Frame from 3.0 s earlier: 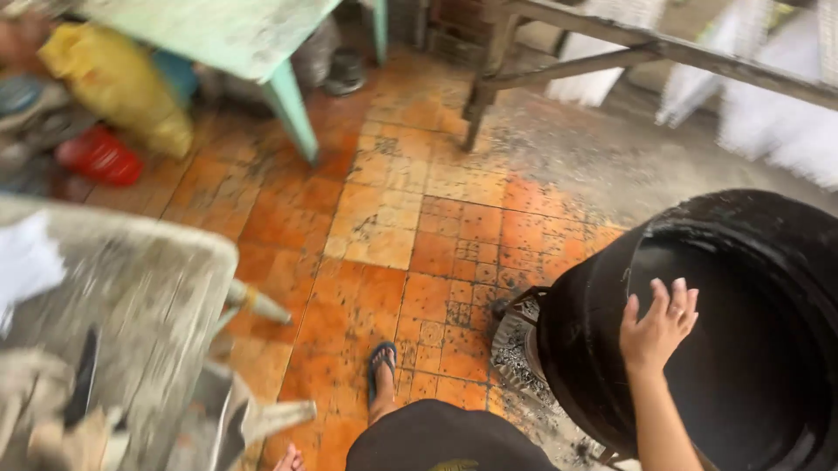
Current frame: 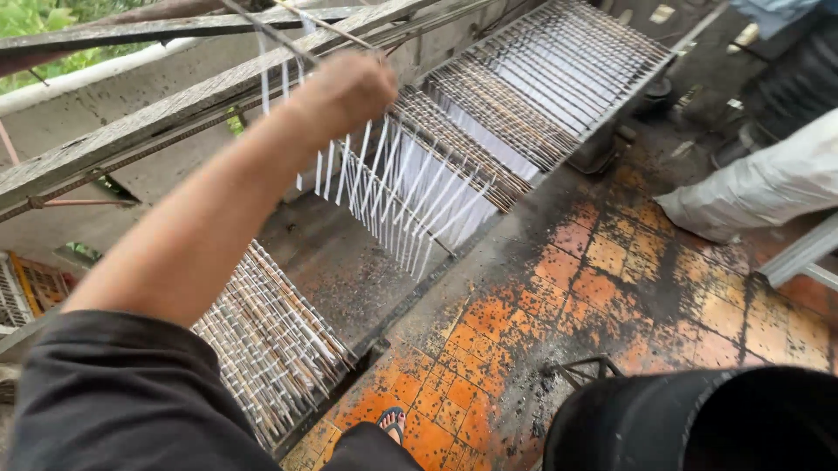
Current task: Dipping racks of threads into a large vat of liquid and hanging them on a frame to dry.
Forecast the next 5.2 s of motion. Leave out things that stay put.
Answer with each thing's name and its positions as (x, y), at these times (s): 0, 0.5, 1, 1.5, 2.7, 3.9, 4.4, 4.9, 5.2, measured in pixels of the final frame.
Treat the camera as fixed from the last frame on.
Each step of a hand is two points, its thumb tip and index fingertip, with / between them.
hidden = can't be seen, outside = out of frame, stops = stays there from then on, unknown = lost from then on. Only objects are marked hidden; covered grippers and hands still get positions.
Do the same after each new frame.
wooden rod with hanging white threads: (360, 131) (643, 312) outside outside outside outside outside outside outside

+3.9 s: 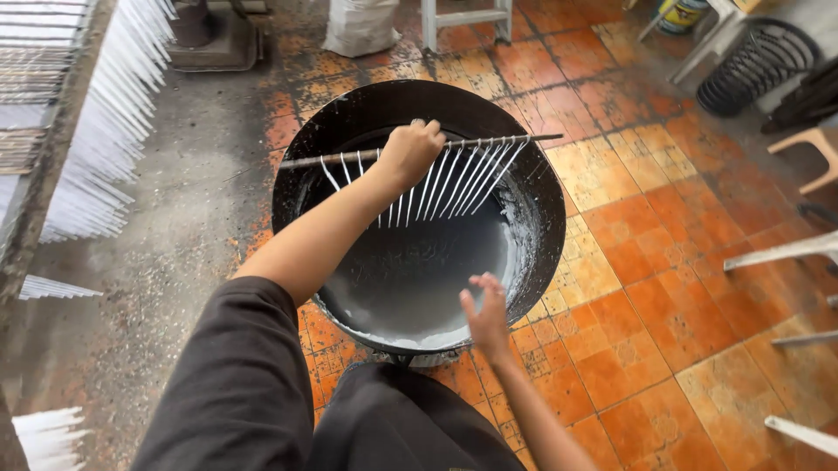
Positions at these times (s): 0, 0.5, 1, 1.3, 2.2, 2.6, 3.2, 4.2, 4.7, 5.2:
wooden rod with hanging white threads: (422, 170) (434, 158) (452, 204) (446, 211) (433, 198) (421, 163) (414, 260) (417, 254) (415, 190) (427, 202)
left hand: (427, 142)/(431, 149) (442, 112)/(450, 127) (454, 175)/(463, 176) (449, 195)/(447, 175) (423, 174)/(425, 170) (411, 156)/(417, 163) (403, 266)/(409, 265) (402, 256)/(407, 258) (416, 181)/(417, 172) (427, 173)/(429, 166)
right hand: (464, 289)/(470, 279) (534, 133)/(543, 106) (518, 188)/(515, 176) (519, 195)/(507, 179) (504, 205)/(511, 176) (454, 294)/(464, 275) (450, 292)/(459, 279) (455, 292)/(455, 290) (465, 262)/(483, 245) (473, 183)/(472, 166)

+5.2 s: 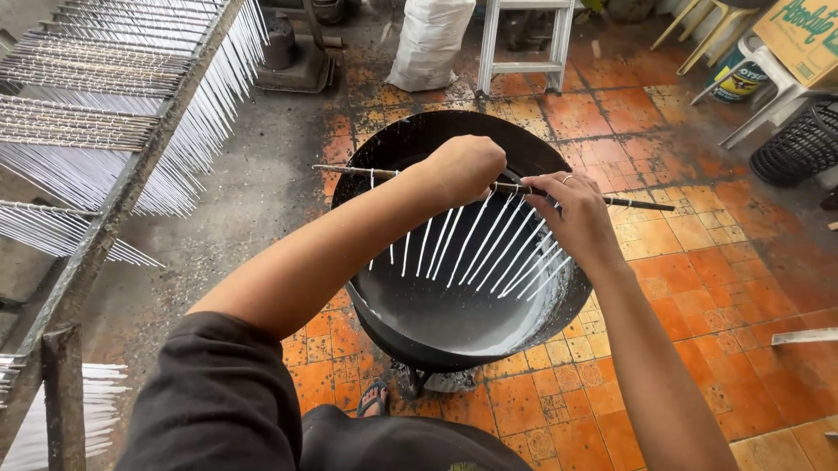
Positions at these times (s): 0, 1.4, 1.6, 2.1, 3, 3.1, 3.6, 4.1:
wooden rod with hanging white threads: (478, 212) (488, 216) (485, 208) (480, 247) (443, 248) (445, 246) (455, 239) (463, 183)
left hand: (482, 186)/(485, 180) (485, 198)/(486, 189) (483, 194)/(484, 185) (478, 242)/(477, 237) (439, 246)/(437, 241) (440, 246)/(438, 241) (452, 236)/(448, 232) (461, 168)/(460, 162)
right hand: (522, 199)/(524, 184) (588, 211)/(595, 192) (574, 266)/(575, 260) (539, 305)/(554, 296) (536, 304)/(540, 292) (535, 304)/(539, 293) (534, 307)/(538, 296) (530, 298)/(544, 287)

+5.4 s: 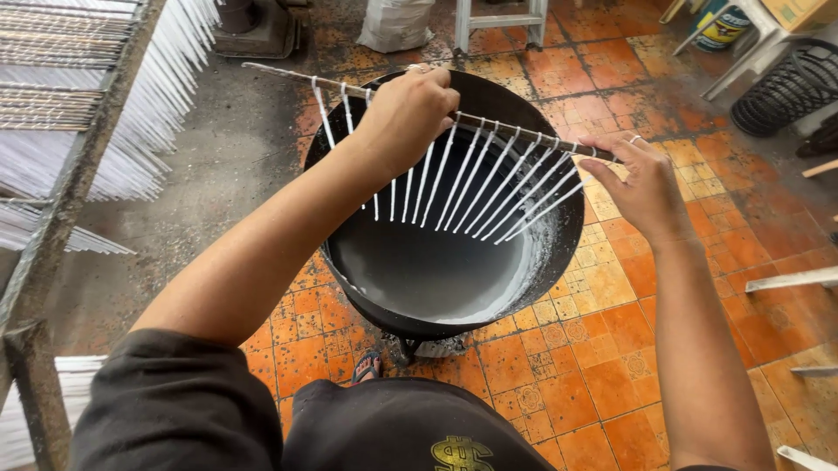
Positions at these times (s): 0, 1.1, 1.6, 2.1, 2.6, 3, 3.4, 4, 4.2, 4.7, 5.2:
wooden rod with hanging white threads: (439, 147) (432, 183) (427, 182) (435, 203) (443, 223) (440, 220) (437, 220) (436, 159) (435, 183) (428, 248) (435, 208)
left hand: (449, 124)/(440, 120) (412, 407)/(427, 378) (424, 406)/(441, 398) (470, 194)/(468, 179) (482, 210)/(480, 197) (452, 208)/(454, 193) (443, 207)/(446, 196) (435, 153)/(434, 145) (435, 187)/(432, 179) (416, 246)/(423, 246) (428, 197)/(430, 203)
right hand: (584, 162)/(581, 141) (561, 196)/(553, 182) (559, 194)/(552, 178) (561, 202)/(555, 195) (570, 218)/(566, 210) (574, 223)/(569, 214) (565, 221)/(561, 210) (498, 273)/(500, 292) (487, 277)/(494, 279) (493, 282)/(511, 265) (493, 293)/(502, 273)

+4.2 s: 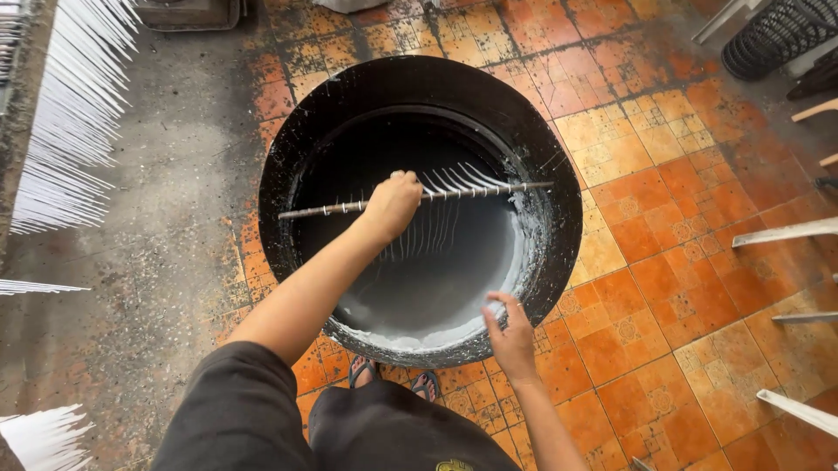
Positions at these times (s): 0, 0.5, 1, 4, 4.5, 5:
wooden rod with hanging white threads: (416, 199) (415, 258) (418, 225) hidden hidden outside
left hand: (416, 202)/(412, 195) (401, 258)/(409, 257) (409, 214)/(412, 219) unknown
right hand: (482, 310)/(490, 311) (490, 317)/(508, 297) (490, 332)/(500, 308) (251, 245)/(262, 241) (214, 263)/(225, 260) (225, 247)/(236, 244)

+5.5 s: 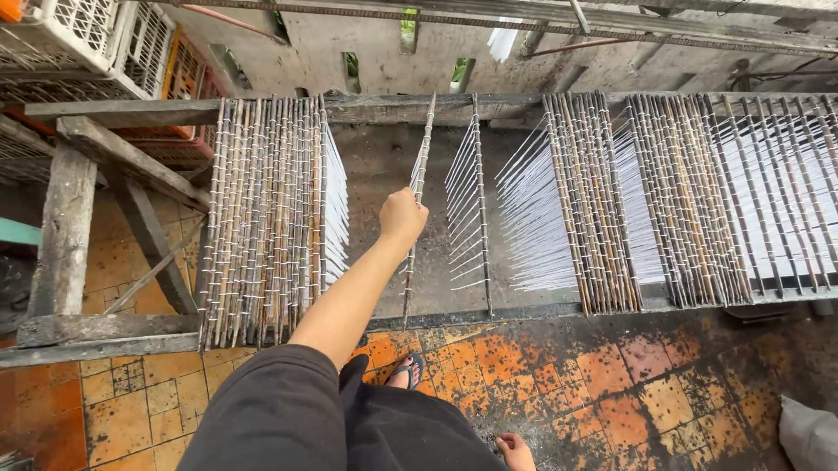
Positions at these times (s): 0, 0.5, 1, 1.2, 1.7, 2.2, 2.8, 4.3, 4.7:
wooden rod with hanging white threads: (416, 209) (432, 211) (433, 199) (433, 199) (433, 199) (433, 199) (433, 199) hidden hidden
wooden rod with hanging white threads: (474, 205) (474, 205) (474, 205) (473, 203) (498, 200) (571, 267) outside outside outside
left hand: (416, 208)/(412, 210) (433, 209)/(428, 211) (477, 208)/(460, 204) (489, 218)/(474, 221) (518, 202)/(510, 204) (651, 265)/(631, 248) outside unknown
right hand: (498, 437)/(501, 439) (507, 439)/(510, 442) (503, 437)/(506, 436) (503, 432)/(505, 431) (487, 431)/(489, 433) (427, 465)/(431, 462) outside unknown

